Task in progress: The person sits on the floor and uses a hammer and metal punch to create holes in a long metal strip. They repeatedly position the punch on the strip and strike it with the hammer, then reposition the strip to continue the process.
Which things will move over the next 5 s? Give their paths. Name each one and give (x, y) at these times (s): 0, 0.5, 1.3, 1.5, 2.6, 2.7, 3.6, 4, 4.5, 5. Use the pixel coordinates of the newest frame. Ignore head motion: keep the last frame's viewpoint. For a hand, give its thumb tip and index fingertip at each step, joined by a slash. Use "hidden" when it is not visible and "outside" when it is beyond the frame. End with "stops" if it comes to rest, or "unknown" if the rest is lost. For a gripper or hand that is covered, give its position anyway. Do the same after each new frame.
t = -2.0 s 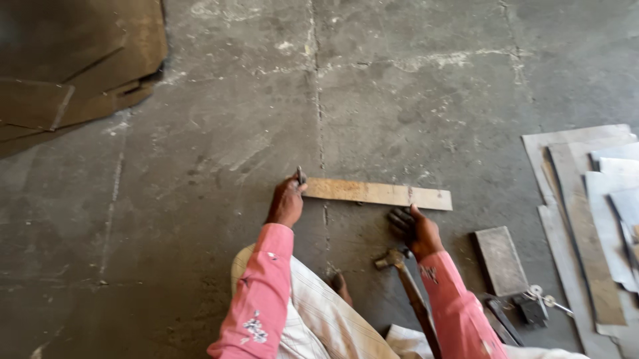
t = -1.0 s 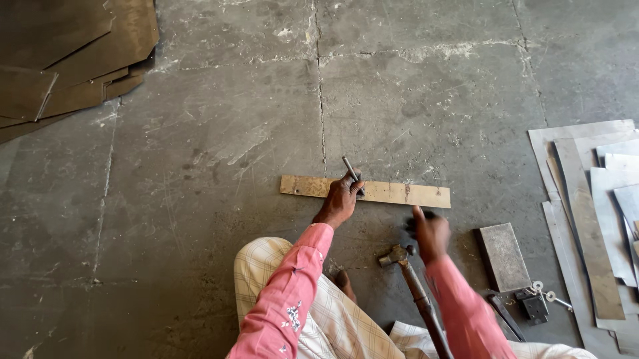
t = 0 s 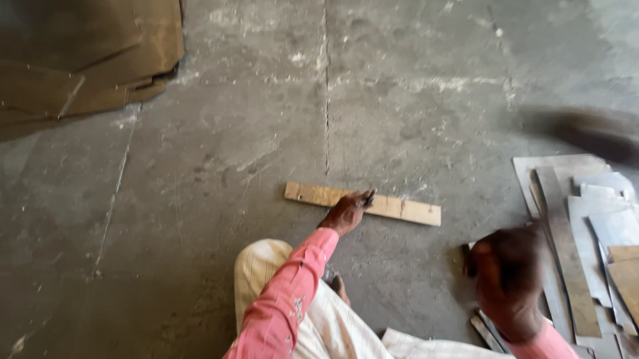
long rusty metal strip: (363, 203) (363, 203) (330, 189) (310, 191) (305, 192) (305, 192) (303, 192) (301, 182) (301, 187) (320, 182)
wooden-handled ball-peen hammer: (559, 189) (416, 231) (408, 290) (408, 290) (557, 267) (491, 252) (412, 304) (415, 299) (415, 299) (408, 290)
thin metal punch: (369, 197) (367, 195) (329, 164) (334, 167) (370, 192) (371, 190) (360, 188) (356, 205) (355, 259) (355, 259)
rectangular steel block: (471, 254) (471, 254) (471, 254) (471, 254) (471, 254) (471, 254) (471, 254) (492, 253) (449, 236) (398, 191)
left hand: (367, 202)/(371, 191) (367, 199)/(369, 194) (340, 166)/(341, 167) (344, 166)/(344, 166) (375, 196)/(374, 186) (374, 197)/(374, 187) (367, 190)/(367, 189) (359, 210)/(351, 205) (340, 187)/(334, 177) (366, 179)/(364, 174)
right hand: (465, 246)/(473, 245) (430, 275)/(442, 263) (410, 201)/(404, 198) (385, 195)/(384, 195) (483, 265)/(476, 261) (457, 254)/(456, 256) (414, 319)/(414, 327) (472, 274)/(489, 264) (435, 259)/(455, 229) (400, 316)/(404, 310)

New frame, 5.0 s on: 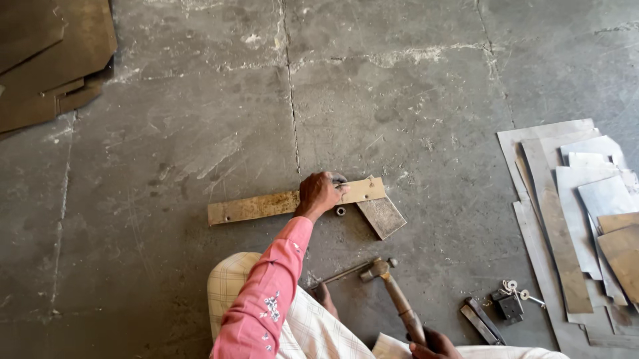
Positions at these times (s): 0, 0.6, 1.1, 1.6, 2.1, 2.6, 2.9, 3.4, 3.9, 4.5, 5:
long rusty metal strip: (297, 201) (300, 200) (299, 198) (303, 214) (357, 182) (366, 181) (366, 184) (365, 189) (361, 166) (373, 185) (381, 190)
wooden-handled ball-peen hammer: (404, 309) (461, 213) (465, 227) (407, 242) (426, 234) (416, 225) (470, 236) (405, 231) (433, 241) (467, 269) (476, 268)
left hand: (348, 188)/(346, 182) (351, 188)/(347, 185) (352, 189)/(347, 185) (339, 196)/(329, 187) (326, 216)/(324, 185) (337, 211)/(339, 179) (338, 215)/(342, 182) (341, 216)/(342, 183) (339, 208)/(334, 177) (343, 222)/(343, 188) (342, 212)/(338, 183)
right hand: (398, 329)/(401, 320) (436, 258)/(444, 249) (438, 254)/(449, 251) (412, 259)/(422, 253) (422, 265)/(434, 260) (419, 250)/(426, 249) (430, 249)/(432, 254) (408, 254)/(421, 252) (432, 267)/(441, 269) (454, 281)/(458, 288) (460, 284)/(463, 292)

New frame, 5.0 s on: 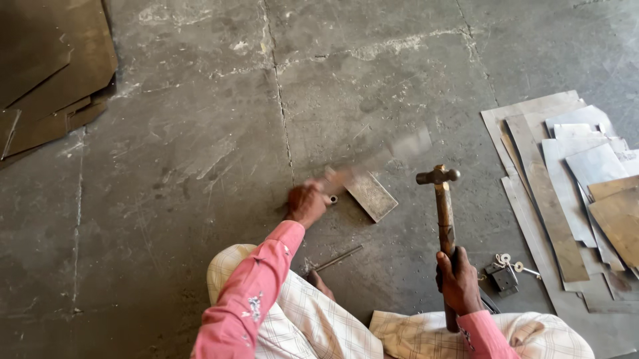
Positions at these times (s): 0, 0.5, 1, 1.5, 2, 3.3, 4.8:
long rusty metal strip: (359, 169) (321, 149) (309, 151) (308, 152) (307, 156) (391, 184) hidden
long tarnished metal strip: (546, 195) (546, 195) (546, 195) (546, 195) (546, 195) (546, 195) (388, 219)
wooden-handled ball-peen hammer: (445, 231) (426, 232) (488, 251) (427, 220) (399, 218) (393, 287) (423, 296)
left hand: (326, 193)/(321, 166) (335, 176)/(328, 167) (341, 172)/(330, 168) (343, 171)/(330, 166) (343, 173)/(332, 171) (380, 238)/(382, 222) (298, 176)/(304, 163)
right hand: (438, 252)/(443, 260) (422, 250)/(428, 255) (423, 235)/(424, 243) (411, 231)/(416, 234) (400, 235)/(413, 234) (430, 274)/(425, 263) (484, 257)/(478, 258)

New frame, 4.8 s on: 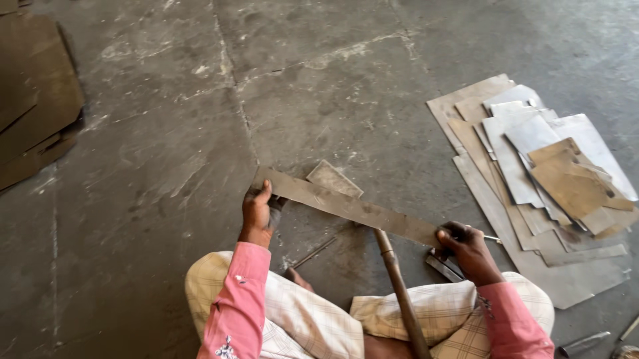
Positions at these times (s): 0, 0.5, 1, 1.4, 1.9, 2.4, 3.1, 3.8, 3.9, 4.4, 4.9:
long tarnished metal strip: (349, 207) (332, 208) (298, 187) (298, 182) (289, 184) (262, 196) (200, 159) (258, 192) (257, 191) (253, 189) (272, 194)
wooden-handled ball-peen hammer: (396, 279) (396, 279) (393, 265) (360, 203) (359, 202) (369, 208) (385, 207) (371, 199) (364, 198) (400, 263) (377, 217)
left hand: (265, 182)/(270, 170) (253, 186)/(252, 179) (291, 186)/(283, 181) (294, 185)/(283, 183) (286, 184)/(278, 183) (257, 197)/(250, 203) (199, 166)/(196, 158) (285, 206)/(300, 194) (285, 206)/(300, 193) (284, 201)/(289, 179) (300, 208)/(304, 179)
right hand: (442, 232)/(438, 234) (429, 216)/(421, 227) (382, 260)/(388, 253) (363, 218)/(362, 190) (360, 214)/(358, 188) (370, 220)/(368, 195) (381, 213)/(387, 188) (370, 210)/(369, 186) (365, 211)/(363, 187) (396, 259)/(394, 239) (357, 219)/(365, 202)

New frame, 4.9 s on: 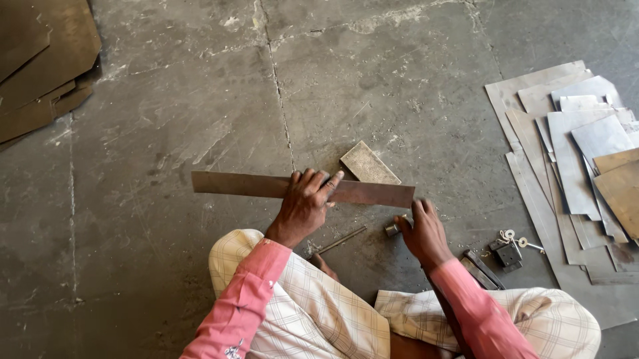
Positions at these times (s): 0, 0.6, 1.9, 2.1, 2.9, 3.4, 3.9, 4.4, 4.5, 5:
long tarnished metal strip: (304, 188) (279, 176) (254, 140) (277, 164) (275, 173) (281, 176) (277, 177) stops
wooden-handled ball-peen hammer: (439, 289) (439, 289) (439, 289) (439, 289) (439, 289) (439, 289) (439, 289) (439, 289) (439, 289) (427, 264)
thin metal punch: (340, 240) (340, 240) (340, 240) (340, 240) (340, 240) (352, 235) (299, 189) (323, 157) stops
rectangular steel block: (369, 168) (431, 169) (470, 173) stops
left hand: (332, 204)/(341, 173) (301, 186)/(306, 158) (248, 135)/(242, 135) (248, 150)/(240, 147) (245, 169)/(243, 167) (341, 233)/(341, 231) (308, 199)/(303, 198) (331, 162)/(331, 160) (331, 161)/(329, 157) (332, 160)/(330, 155)
right hand: (393, 219)/(404, 200) (416, 195)/(440, 173) (369, 186)/(363, 180) (379, 187)/(377, 175) (360, 173)/(357, 169) (356, 175)/(355, 171) (355, 178)/(354, 175) (358, 179)/(358, 175) (369, 187)/(372, 181) (439, 295)/(439, 296)

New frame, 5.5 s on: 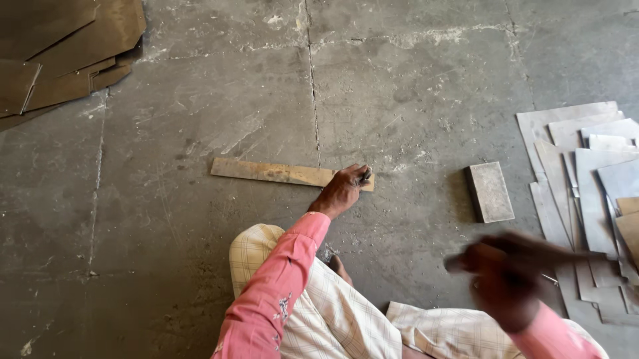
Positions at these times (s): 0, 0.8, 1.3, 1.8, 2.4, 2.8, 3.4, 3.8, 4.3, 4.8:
long tarnished metal strip: (293, 175) (293, 175) (297, 177) (356, 182) (361, 184) (361, 185) (361, 185) (361, 185) (353, 185) (361, 176)
wooden-handled ball-peen hammer: (529, 257) (432, 288) (414, 248) (414, 248) (414, 248) (417, 265) (478, 231) (568, 266) (419, 294) (411, 291)
thin metal punch: (365, 176) (354, 179) (309, 159) (313, 153) (348, 162) (355, 165) (365, 184) (365, 183) (326, 162) (264, 176)
left hand: (366, 181)/(366, 176) (357, 186)/(359, 184) (316, 160)/(320, 158) (320, 153)/(322, 151) (355, 169)/(354, 165) (362, 172)/(361, 166) (364, 187)/(367, 178) (360, 184)/(363, 178) (331, 169)/(332, 172) (277, 164)/(281, 171)
right hand: (465, 253)/(463, 254) (424, 299)/(427, 299) (378, 187)/(375, 193) (434, 190)/(428, 194) (444, 193)/(438, 195) (423, 265)/(420, 273) (447, 255)/(442, 239) (480, 261)/(477, 250) (416, 301)/(418, 308) (393, 223)/(394, 222)

